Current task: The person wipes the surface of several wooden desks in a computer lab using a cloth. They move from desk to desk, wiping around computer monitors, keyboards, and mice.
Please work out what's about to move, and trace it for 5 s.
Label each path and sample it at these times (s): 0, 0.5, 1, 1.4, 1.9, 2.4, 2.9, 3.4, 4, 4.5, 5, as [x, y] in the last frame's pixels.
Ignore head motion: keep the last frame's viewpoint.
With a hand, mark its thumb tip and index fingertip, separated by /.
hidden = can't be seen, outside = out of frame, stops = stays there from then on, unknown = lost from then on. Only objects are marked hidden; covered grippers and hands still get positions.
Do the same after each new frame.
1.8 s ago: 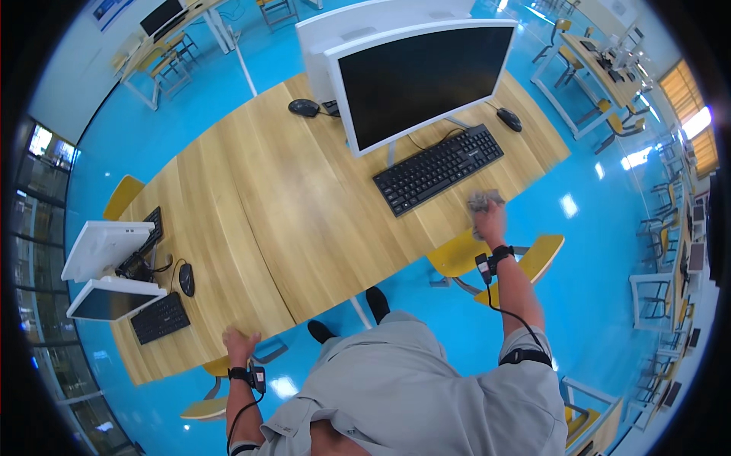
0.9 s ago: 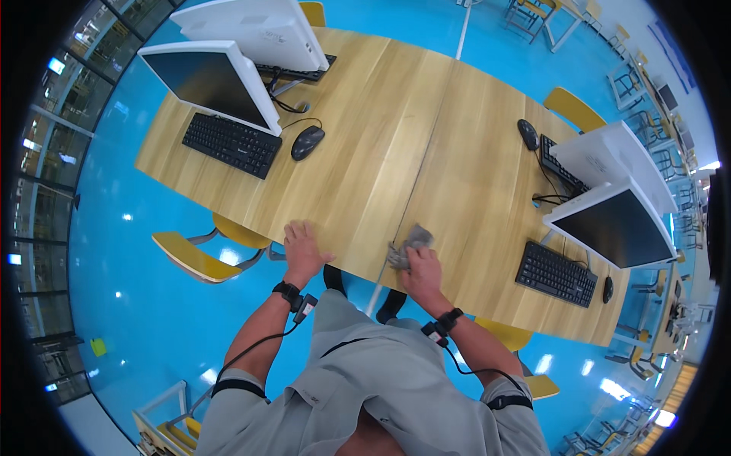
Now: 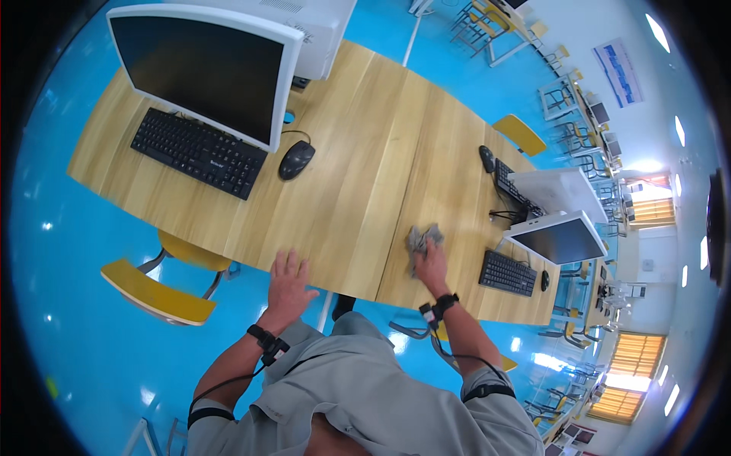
gray cloth: [423, 239] [374, 267] [457, 239] [458, 198] [416, 223] [451, 181] [407, 209] [461, 185] [354, 159] [410, 126] [317, 126]
left hand: [317, 294]/[304, 261] [321, 259]/[305, 234] [307, 236]/[289, 217] [313, 239]/[293, 219] [313, 238]/[293, 219] unknown
right hand: [416, 254]/[427, 239] [378, 293]/[374, 270] [452, 256]/[460, 241] [453, 208]/[460, 198] [418, 245]/[420, 224] [448, 189]/[453, 178] [411, 234]/[408, 213] [456, 194]/[463, 184] [356, 181]/[354, 163] [410, 138]/[411, 129] [322, 146]/[315, 129]

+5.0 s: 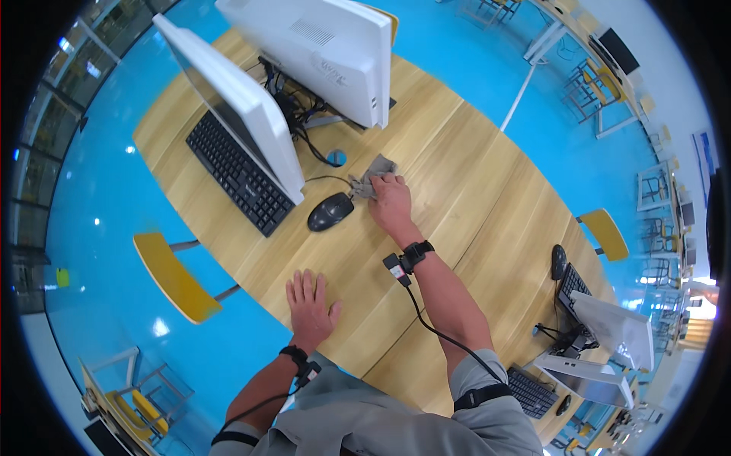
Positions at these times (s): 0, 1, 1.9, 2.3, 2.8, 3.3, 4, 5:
gray cloth: [373, 176] [532, 268] [517, 278] [478, 240] [349, 263] [441, 222] [498, 324] [422, 373]
left hand: [338, 303]/[320, 277] [324, 297]/[309, 271] [327, 297]/[313, 272] [333, 298]/[317, 271] [329, 298]/[317, 273] [327, 296]/[317, 272] [325, 292]/[315, 269] [319, 281]/[313, 255]
right hand: [374, 200]/[371, 179] [520, 277]/[531, 273] [505, 288]/[516, 280] [468, 254]/[476, 243] [356, 290]/[349, 274] [437, 243]/[441, 228] [487, 335]/[501, 324] [403, 386]/[418, 374]

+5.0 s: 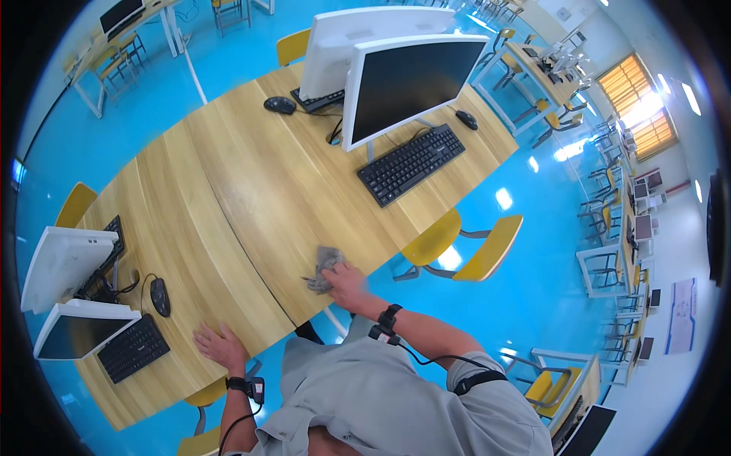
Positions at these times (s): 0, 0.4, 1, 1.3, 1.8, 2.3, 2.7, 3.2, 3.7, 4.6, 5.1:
gray cloth: [324, 268] [395, 223] [446, 173] [434, 185] [383, 232] [413, 208] [418, 201] [379, 225] [426, 189] [473, 156] [450, 181]
left hand: [221, 328]/[199, 324] [261, 298]/[239, 287] [302, 293]/[262, 270] [310, 292]/[268, 269] [319, 286]/[277, 264] [319, 286]/[280, 265] [321, 287]/[281, 267] [327, 285]/[287, 267] [327, 287]/[293, 272] [478, 286]/[460, 280] [469, 284]/[460, 276]
right hand: [334, 290]/[324, 272] [401, 242]/[393, 228] [444, 186]/[443, 179] [434, 200]/[432, 189] [391, 250]/[384, 244] [420, 226]/[413, 213] [421, 220]/[418, 206] [389, 245]/[380, 230] [430, 204]/[426, 189] [475, 165]/[472, 156] [454, 192]/[449, 183]

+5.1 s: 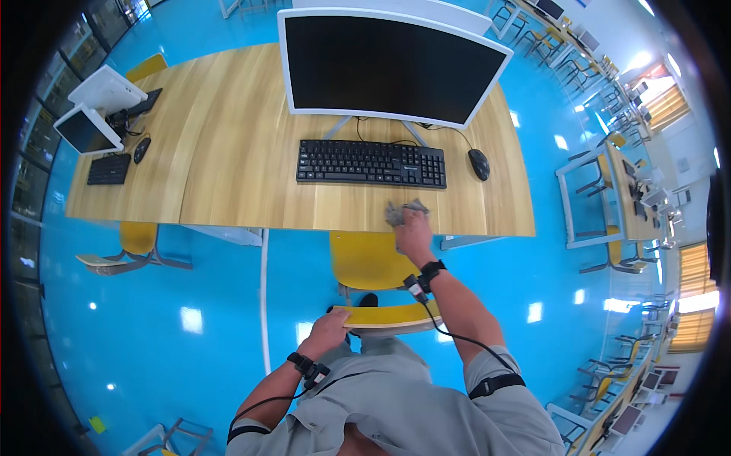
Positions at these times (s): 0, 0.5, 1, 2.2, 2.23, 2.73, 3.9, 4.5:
gray cloth: [404, 212] [372, 222] [475, 226] [438, 210] [434, 210] [439, 216] [498, 165] [494, 174]
black wired mouse: [479, 164] [479, 164] [479, 164] [479, 164] [479, 164] [479, 164] [474, 164] [456, 165]
left hand: [349, 328]/[349, 314] [350, 326]/[348, 311] [402, 332]/[386, 313] [450, 320]/[434, 312] [450, 319]/[434, 311] [463, 287]/[448, 281] [484, 180]/[465, 157] [457, 182]/[444, 159]
right hand: [402, 226]/[404, 213] [381, 242]/[371, 227] [480, 246]/[474, 231] [446, 220]/[438, 205] [441, 219]/[432, 205] [451, 229]/[441, 223] [500, 180]/[503, 158] [501, 190]/[497, 169]

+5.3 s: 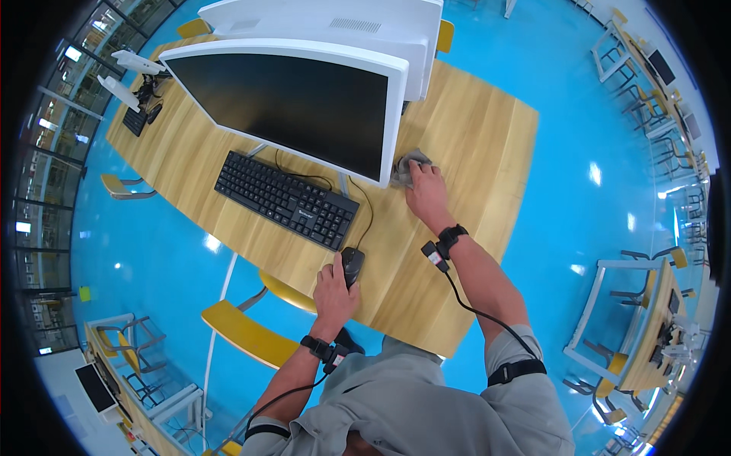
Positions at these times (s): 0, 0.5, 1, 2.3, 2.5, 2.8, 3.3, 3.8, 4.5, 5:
gray cloth: [409, 166] [390, 219] [484, 204] [424, 326] [424, 329] [437, 311] [494, 176] [487, 147] [396, 292] [456, 110]
black wired mouse: [351, 266] [350, 265] [370, 240] [363, 240] stops
left hand: [353, 286]/[335, 254] [354, 285]/[334, 254] [372, 260]/[352, 228] [365, 391]/[352, 378] [374, 397]/[362, 385] [385, 389]/[372, 378] [413, 338]/[409, 343] [414, 334]/[405, 332] [416, 334]/[406, 334] [412, 338]/[403, 337]
right hand: [410, 189]/[411, 164] [402, 244]/[392, 221] [485, 225]/[490, 201] [437, 342]/[428, 323] [439, 345]/[429, 327] [452, 326]/[441, 307] [502, 192]/[497, 170] [493, 161]/[488, 142] [415, 294]/[401, 292] [466, 115]/[459, 108]

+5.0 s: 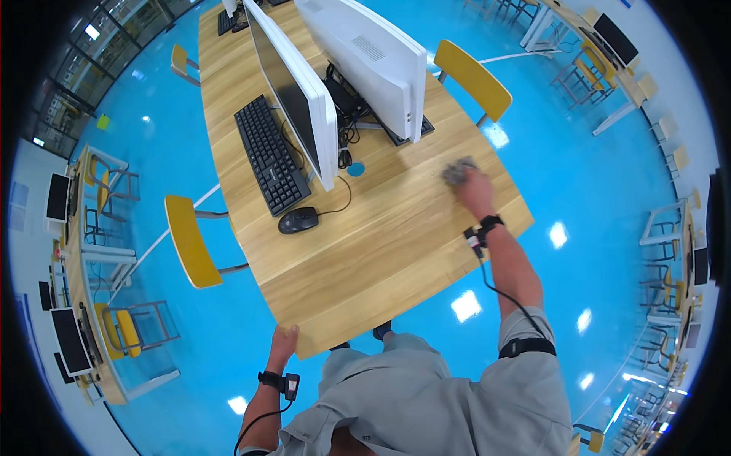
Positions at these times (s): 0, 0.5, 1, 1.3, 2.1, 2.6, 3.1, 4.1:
gray cloth: [459, 172] [454, 160] [370, 203] [465, 183] [419, 270] [282, 289] [275, 284] [432, 285]
left hand: [295, 327]/[290, 322] [292, 329]/[289, 324] [293, 329]/[289, 327] [290, 328]/[286, 324] [301, 322]/[298, 314] [303, 349]/[302, 342] [284, 351]/[284, 345] [287, 324]/[289, 332]
right hand: [464, 182]/[463, 173] [454, 171]/[457, 160] [382, 220]/[373, 205] [469, 199]/[470, 182] [421, 292]/[423, 268] [293, 305]/[283, 293] [286, 301]/[277, 284] [426, 291]/[437, 283]

